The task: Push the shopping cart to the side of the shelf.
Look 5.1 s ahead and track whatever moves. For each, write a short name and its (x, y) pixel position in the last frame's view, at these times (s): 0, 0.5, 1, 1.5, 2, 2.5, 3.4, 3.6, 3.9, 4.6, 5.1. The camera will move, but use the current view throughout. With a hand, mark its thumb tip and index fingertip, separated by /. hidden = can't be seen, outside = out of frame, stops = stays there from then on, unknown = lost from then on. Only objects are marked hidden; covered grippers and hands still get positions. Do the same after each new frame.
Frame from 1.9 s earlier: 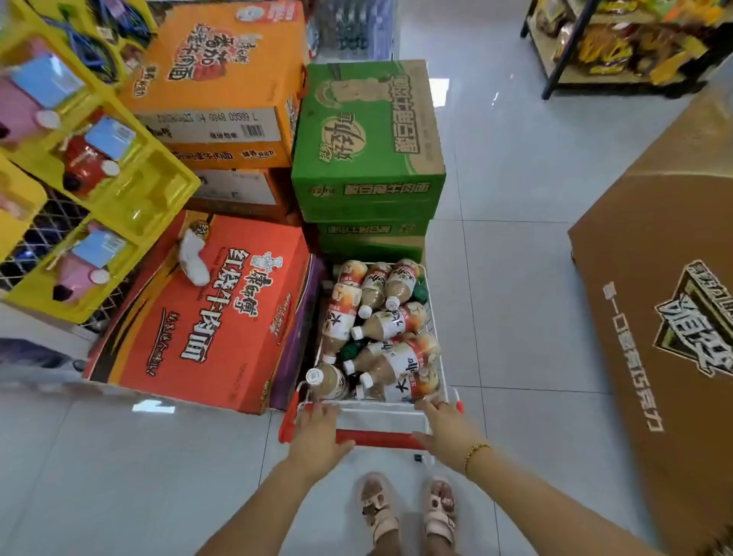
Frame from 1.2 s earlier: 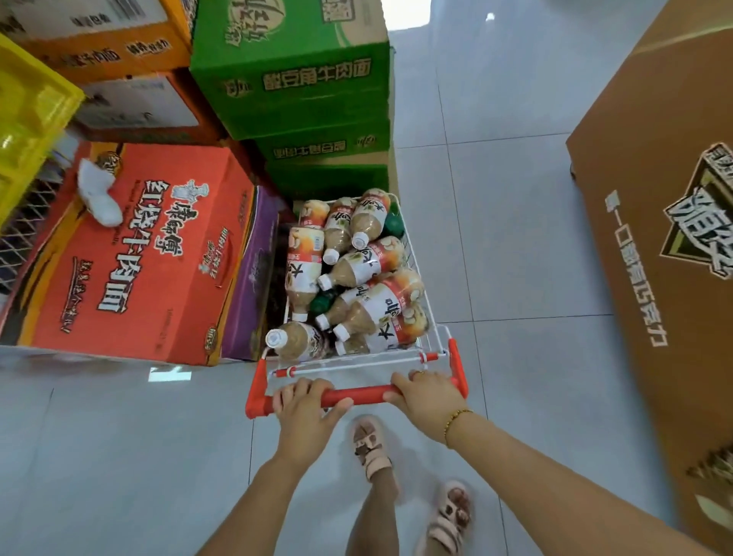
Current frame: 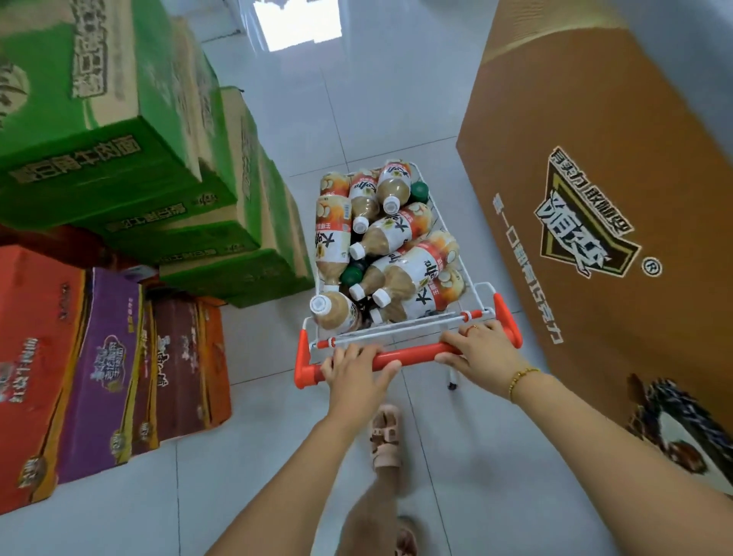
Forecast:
white wire shopping cart with red handle: (392, 273) (425, 140) (406, 43) outside outside outside outside outside outside outside outside
coconut latte bottle with white cap: (334, 311) (371, 200) (361, 115) (308, 33) outside outside outside outside outside outside outside
coconut latte bottle with white cap: (417, 268) (439, 152) (415, 65) outside outside outside outside outside outside outside outside
coconut latte bottle with white cap: (394, 186) (406, 87) (377, 20) outside outside outside outside outside outside outside outside
coconut latte bottle with white cap: (427, 297) (451, 173) (432, 78) outside outside outside outside outside outside outside outside
coconut latte bottle with white cap: (363, 198) (381, 100) (358, 30) outside outside outside outside outside outside outside outside
coconut latte bottle with white cap: (392, 232) (410, 127) (387, 52) outside outside outside outside outside outside outside outside
coconut latte bottle with white cap: (334, 186) (354, 87) (335, 20) outside outside outside outside outside outside outside outside
coconut latte bottle with white cap: (376, 277) (403, 165) (386, 81) (330, 4) outside outside outside outside outside outside outside
coconut latte bottle with white cap: (332, 237) (356, 141) (340, 71) (290, 1) outside outside outside outside outside outside outside
left hand: (395, 353)/(385, 348) (432, 226)/(420, 231) (419, 126)/(406, 139) (357, 38)/(348, 56) outside outside outside outside outside outside outside
right hand: (433, 351)/(441, 342) (467, 218)/(470, 220) (445, 118)/(448, 126) (381, 33)/(388, 42) outside outside outside outside outside outside outside

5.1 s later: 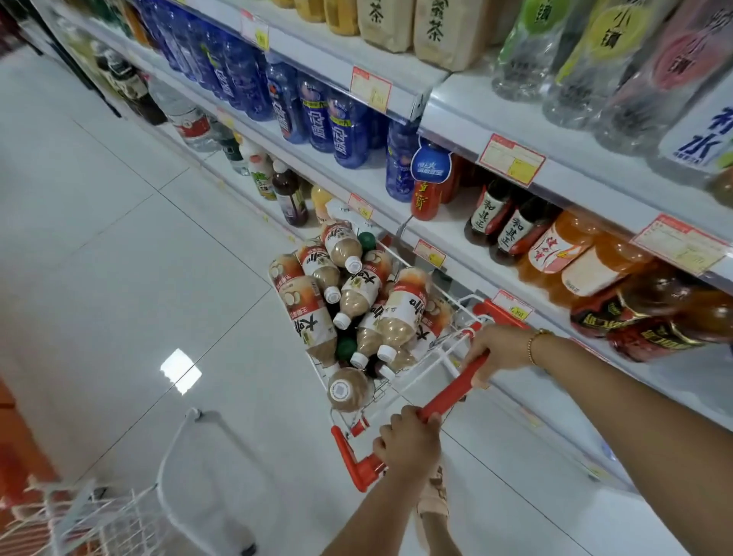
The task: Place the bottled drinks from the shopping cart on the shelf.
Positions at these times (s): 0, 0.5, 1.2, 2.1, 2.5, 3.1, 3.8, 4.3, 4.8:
white wire shopping cart with red handle: (378, 342) (378, 314) stops
coconut latte bottle with white cap: (349, 389) (360, 401) (348, 375) outside outside outside outside outside outside
coconut latte bottle with white cap: (403, 312) (408, 320) (394, 303) outside outside outside outside outside outside
coconut latte bottle with white cap: (286, 271) (289, 285) stops
coconut latte bottle with white cap: (371, 335) (387, 333) stops
left hand: (429, 411)/(421, 414) (381, 415)/(349, 386) (346, 359)/(333, 343) unknown
right hand: (469, 384)/(459, 373) (441, 306)/(401, 288) (420, 331)/(392, 290) outside outside outside outside outside outside

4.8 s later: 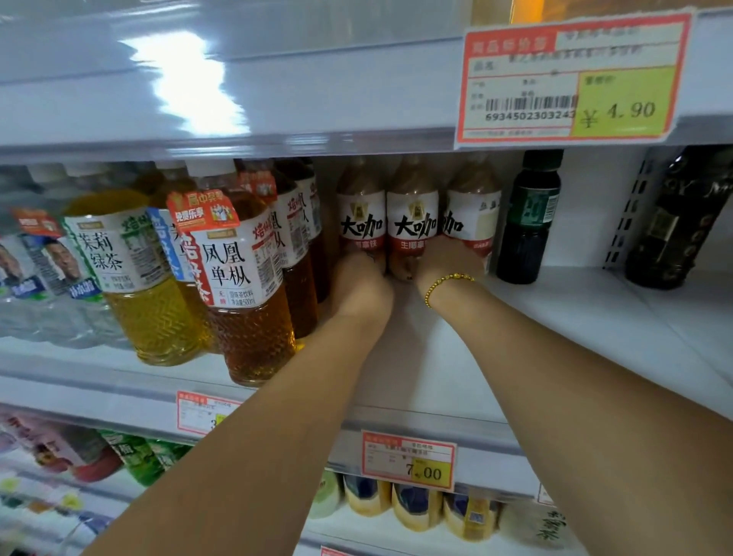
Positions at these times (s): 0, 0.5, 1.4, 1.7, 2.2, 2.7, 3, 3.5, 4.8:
coconut latte bottle with white cap: (472, 212) (468, 224) (462, 215) (463, 212) (460, 213) (467, 229) stops
left hand: (370, 273)/(364, 265) (420, 286)/(415, 235) (440, 294)/(439, 238) (430, 290)/(435, 262) (415, 287)/(398, 240) (547, 383)/(501, 448) outside outside outside
right hand: (403, 258)/(420, 259) (454, 202)/(502, 163) (437, 235)/(476, 227) (443, 257)/(473, 251) (439, 259)/(483, 239) (583, 348)/(695, 430) outside outside outside

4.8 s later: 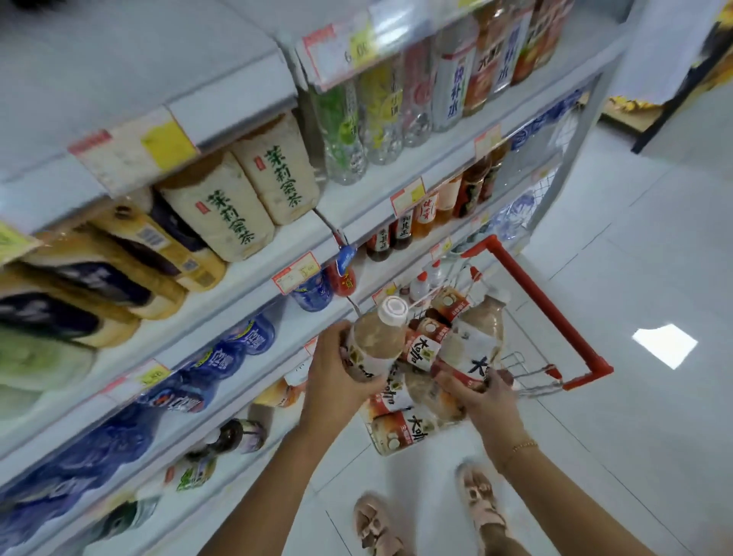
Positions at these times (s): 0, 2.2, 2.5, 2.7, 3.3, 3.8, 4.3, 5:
coconut latte bottle with white cap: (374, 340) hidden outside outside outside outside stops
coconut latte bottle with white cap: (472, 344) outside outside outside outside stops
coconut latte bottle with white cap: (401, 392) (401, 392) (401, 392) (401, 392) (401, 392) (401, 392) (401, 387) (362, 366)
right hand: (437, 377)/(455, 365) outside outside outside outside (327, 208)/(361, 222) (454, 381)/(458, 382) (429, 351)/(420, 358)

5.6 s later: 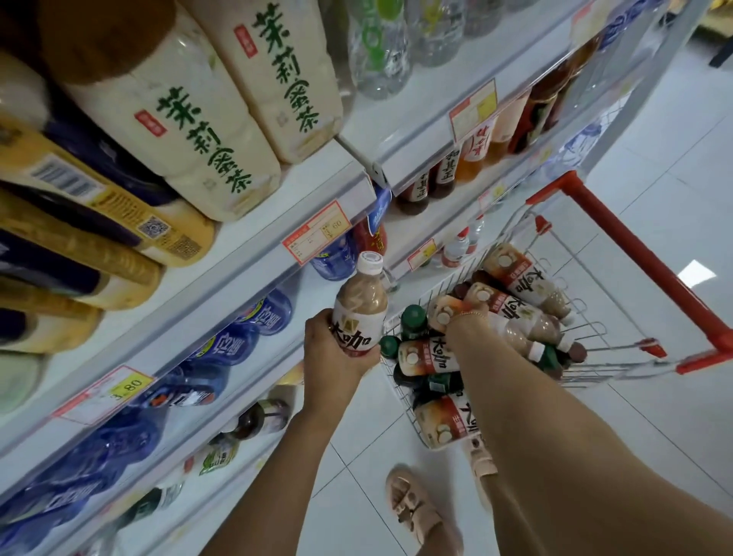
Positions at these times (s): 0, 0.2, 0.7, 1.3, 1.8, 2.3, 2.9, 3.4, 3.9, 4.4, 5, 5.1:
coconut latte bottle with white cap: (360, 310) (353, 313) (294, 323) hidden hidden hidden hidden hidden hidden hidden hidden hidden
coconut latte bottle with white cap: (481, 326) (492, 329) (594, 237) hidden hidden outside outside hidden hidden hidden hidden hidden
coconut latte bottle with white cap: (433, 357) (433, 357) (433, 357) (433, 357) (433, 357) (433, 357) (433, 357) (433, 357) (433, 357) (433, 357) (456, 353) (455, 355)
left hand: (381, 350)/(341, 316) (379, 356)/(335, 322) (381, 392)/(257, 311) unknown
right hand: (422, 366)/(432, 312) (482, 305)/(490, 343) (510, 292)/(552, 212) unknown

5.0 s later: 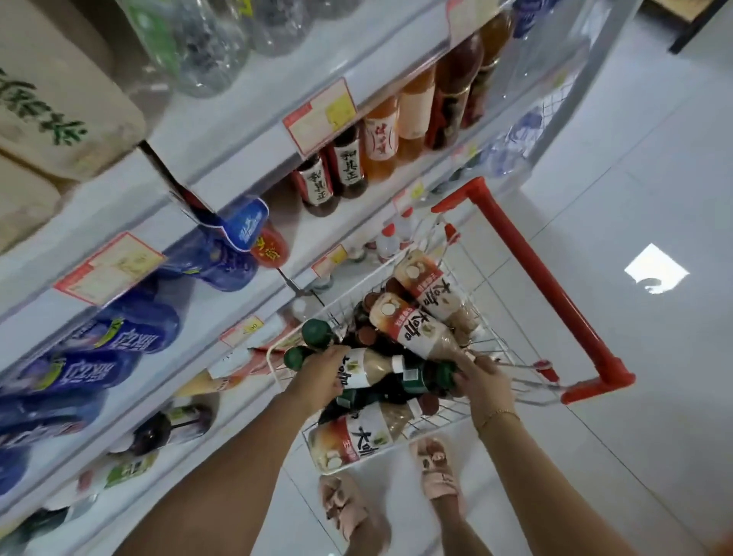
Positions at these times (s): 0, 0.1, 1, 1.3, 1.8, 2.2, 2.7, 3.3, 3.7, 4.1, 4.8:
coconut latte bottle with white cap: (360, 433) (360, 433) (360, 433) (360, 433) (360, 433) (360, 433) (360, 433) (360, 433) (360, 433) (360, 433) (353, 382)
left hand: (340, 386)/(349, 347) (343, 387)/(349, 342) (24, 430)/outside unknown

